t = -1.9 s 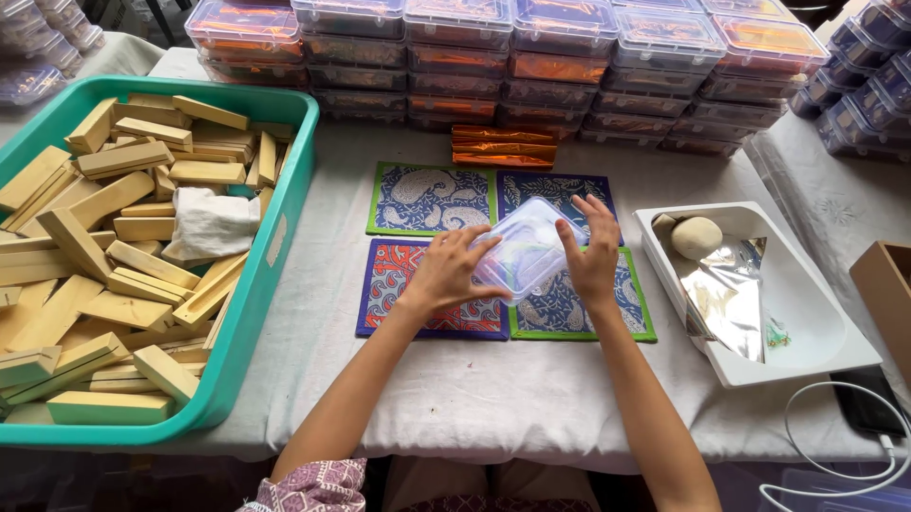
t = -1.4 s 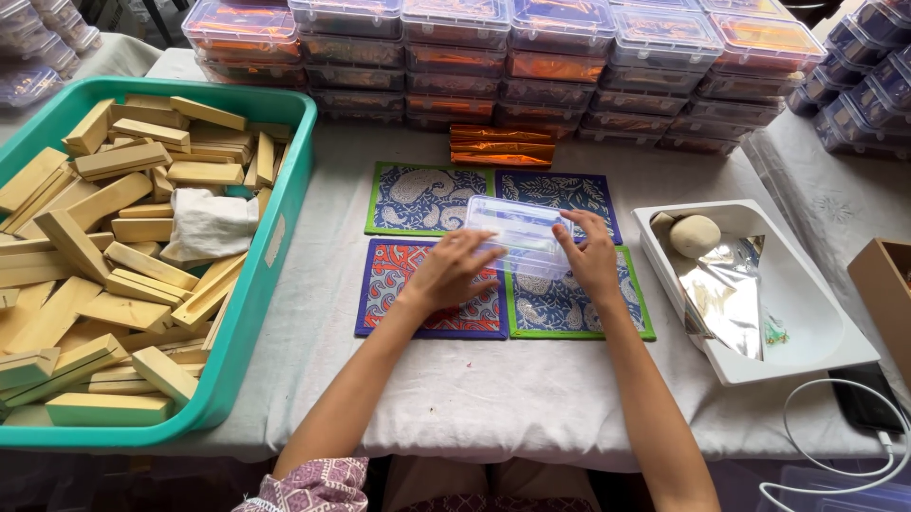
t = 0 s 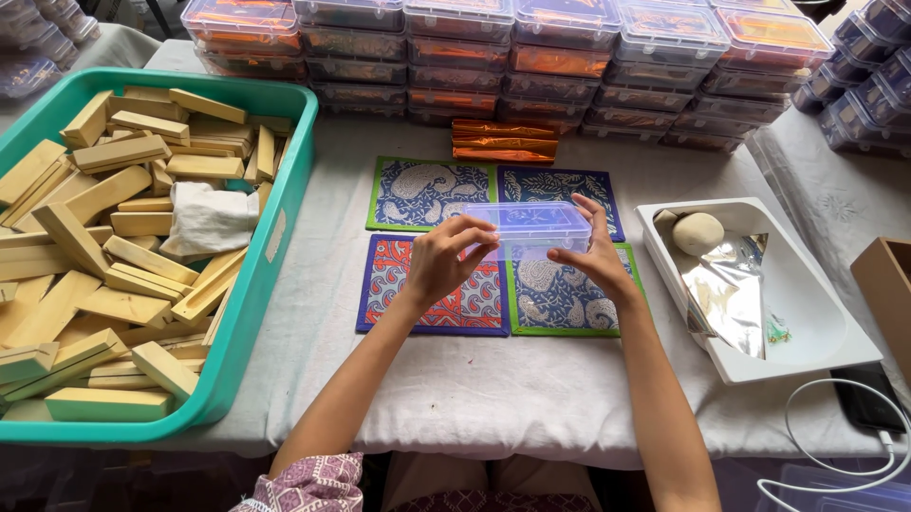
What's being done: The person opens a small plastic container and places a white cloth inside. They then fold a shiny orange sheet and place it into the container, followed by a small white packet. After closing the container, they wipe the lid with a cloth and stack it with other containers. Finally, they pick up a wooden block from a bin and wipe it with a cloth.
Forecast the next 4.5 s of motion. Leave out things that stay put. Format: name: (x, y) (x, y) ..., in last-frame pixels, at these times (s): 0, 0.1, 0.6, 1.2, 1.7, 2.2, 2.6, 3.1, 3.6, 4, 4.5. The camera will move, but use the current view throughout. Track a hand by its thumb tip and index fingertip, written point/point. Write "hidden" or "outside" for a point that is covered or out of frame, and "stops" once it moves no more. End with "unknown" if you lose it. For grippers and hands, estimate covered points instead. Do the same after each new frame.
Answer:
clear plastic container with hinged lid: (527, 232) (525, 233) (506, 237) (507, 240) (507, 237) (529, 235) (520, 200) stops
white cloth: (211, 219) (211, 219) (211, 219) (211, 219) (211, 219) (227, 164) (519, 194) (546, 230) (553, 230) (556, 242) (542, 252)
left hand: (497, 244)/(493, 240) (495, 242)/(490, 242) (444, 219)/(444, 202) (484, 261)/(466, 208) (305, 141)/(277, 143) (232, 160)/(214, 157) (485, 150)/(491, 153) (489, 195)/(510, 190) (511, 226)/(507, 198) (508, 224)/(510, 190) (496, 235)/(503, 227)
right hand: (547, 258)/(577, 195) (544, 261)/(576, 193) (532, 288)/(564, 194) (544, 251)/(551, 212) (550, 245)/(554, 206) (553, 245)/(553, 206) (556, 229)/(562, 205) (565, 225)/(565, 213) (566, 239)/(573, 211) (582, 228)/(581, 216) (578, 228)/(568, 212)

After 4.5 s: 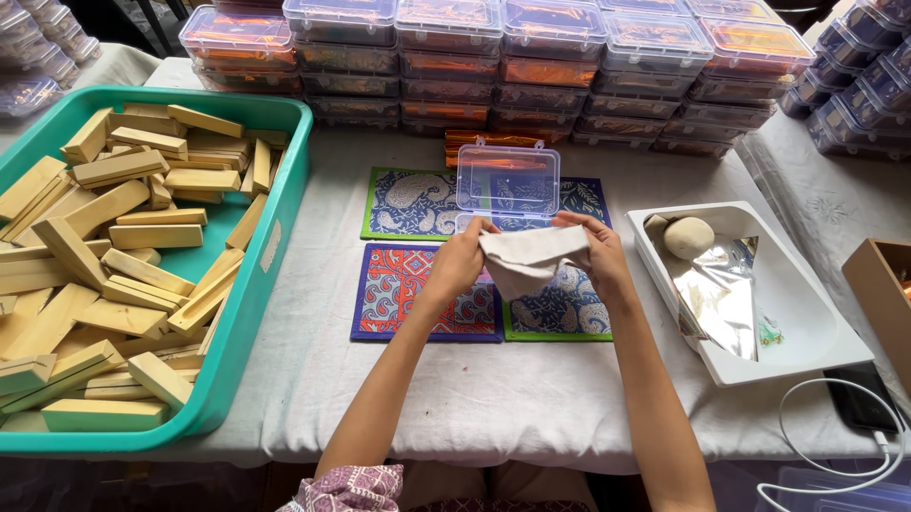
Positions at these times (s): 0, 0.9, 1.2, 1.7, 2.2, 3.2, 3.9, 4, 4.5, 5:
white cloth: (531, 256) (500, 262) (487, 254) (479, 257) (518, 246) (521, 261) stops
left hand: (486, 240)/(493, 232) (458, 234)/(463, 209) (464, 234)/(471, 218) (455, 222)/(459, 212) (455, 222)/(460, 212) (449, 221)/(456, 210) (529, 322)/(534, 311) (527, 319)/(533, 311) (316, 196)/(314, 184) (463, 221)/(451, 203)
right hand: (567, 232)/(557, 216) (522, 247)/(528, 236) (497, 263)/(501, 266) (485, 262)/(467, 254) (535, 235)/(532, 233) (536, 257)/(522, 258) (537, 256)/(522, 254) stops

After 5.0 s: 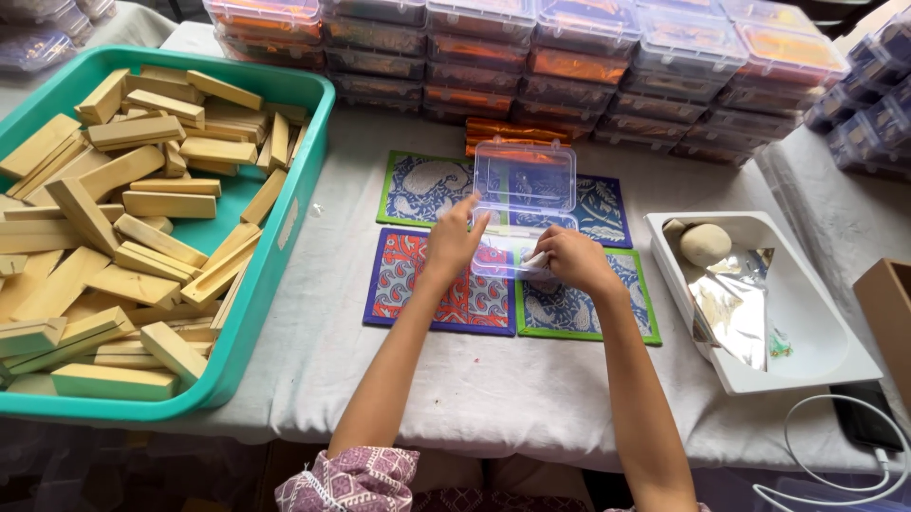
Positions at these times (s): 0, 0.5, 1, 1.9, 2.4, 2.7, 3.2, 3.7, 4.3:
white cloth: (537, 260) (496, 252) (527, 245) (495, 245) (510, 239) (513, 237) (520, 233) (499, 206) (321, 231)
left hand: (487, 215)/(476, 195) (478, 220)/(483, 203) (475, 219)/(483, 203) (477, 218)/(480, 197) (473, 194)/(471, 191) (501, 219)/(501, 210) (476, 200)/(474, 195) (489, 206)/(474, 178) (393, 219)/(378, 178)
right hand: (557, 253)/(538, 250) (495, 245)/(484, 234) (543, 231)/(542, 230) (513, 231)/(504, 225) (517, 216)/(504, 221) (518, 217)/(506, 217) (526, 207)/(515, 213) (528, 207)/(522, 194) (509, 209)/(506, 202)

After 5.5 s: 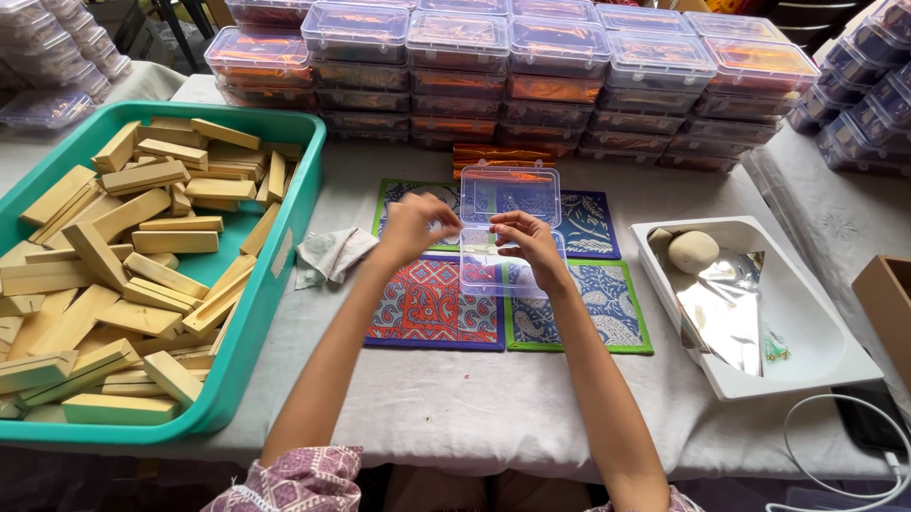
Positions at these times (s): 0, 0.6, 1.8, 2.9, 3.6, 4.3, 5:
shiny orange foil sheet: (503, 174) (503, 174) (503, 167) (423, 127) (508, 175) (501, 184) (516, 226)
left hand: (457, 233)/(452, 226) (488, 282)/(489, 277) (475, 176)/(472, 148) (426, 147)/(414, 152) (510, 205)/(496, 192) (482, 223)/(483, 211) (471, 218)/(460, 201)
right hand: (496, 228)/(493, 222) (501, 227)/(496, 220) (505, 228)/(501, 224) (473, 245)/(472, 247) (525, 203)/(523, 203) (527, 200)/(521, 198) (546, 223)/(538, 228)

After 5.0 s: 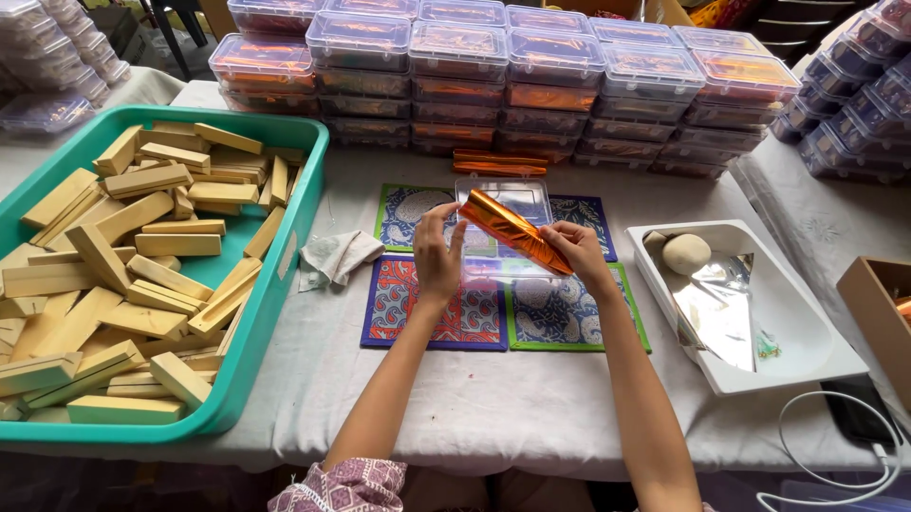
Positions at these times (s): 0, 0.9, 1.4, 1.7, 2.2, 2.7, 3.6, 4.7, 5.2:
shiny orange foil sheet: (515, 232) (512, 268) (510, 269) (505, 270) (510, 271) (518, 270) (499, 271) stops
left hand: (471, 223)/(459, 207) (503, 268)/(492, 253) (503, 269)/(489, 266) (494, 262)/(487, 262) (520, 294)/(505, 263) (520, 296)/(505, 267) (474, 265)/(482, 249) (466, 219)/(462, 214) (484, 160)/(487, 156)
right hand: (545, 229)/(537, 233) (530, 244)/(532, 255) (521, 264)/(525, 258) (519, 270)/(523, 263) (523, 270)/(523, 261) (551, 276)/(536, 250) (518, 276)/(520, 266) stops

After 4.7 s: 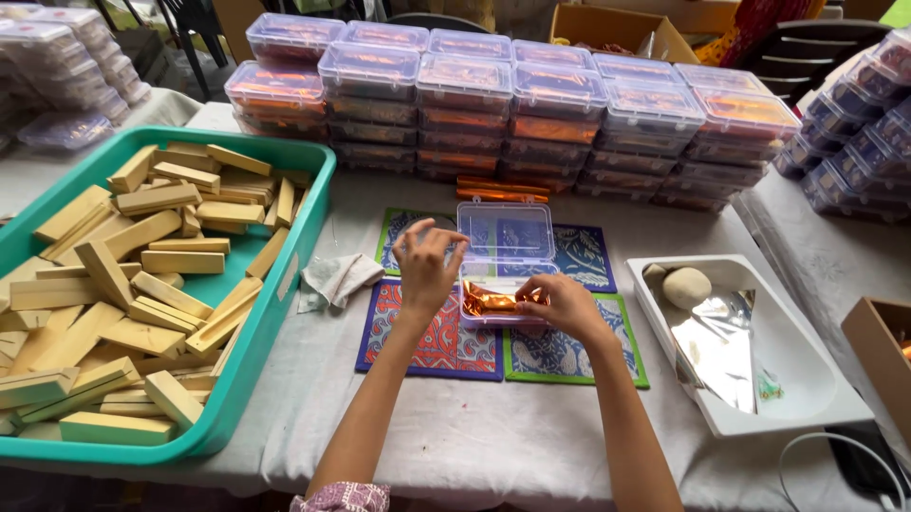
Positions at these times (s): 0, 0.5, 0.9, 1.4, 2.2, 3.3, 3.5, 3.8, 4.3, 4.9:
shiny orange foil sheet: (503, 191) (503, 191) (503, 191) (503, 189) (484, 156) (482, 239) (485, 239) (491, 238) (500, 248) (522, 275)
left hand: (469, 248)/(465, 243) (489, 189)/(492, 185) (507, 183)/(503, 180) (503, 191)/(507, 181) (499, 192)/(479, 173) (492, 247)/(466, 240) (496, 250)/(462, 238) (500, 249)/(466, 234) (477, 237)/(468, 226) (517, 290)/(510, 264)
right hand: (517, 307)/(521, 299) (518, 307)/(523, 298) (519, 304)/(523, 294) (517, 304)/(526, 295) (517, 307)/(521, 297) (516, 273)/(520, 246) (524, 266)/(525, 246) (536, 259)/(534, 247) (563, 252)/(557, 244) (548, 264)/(542, 260)

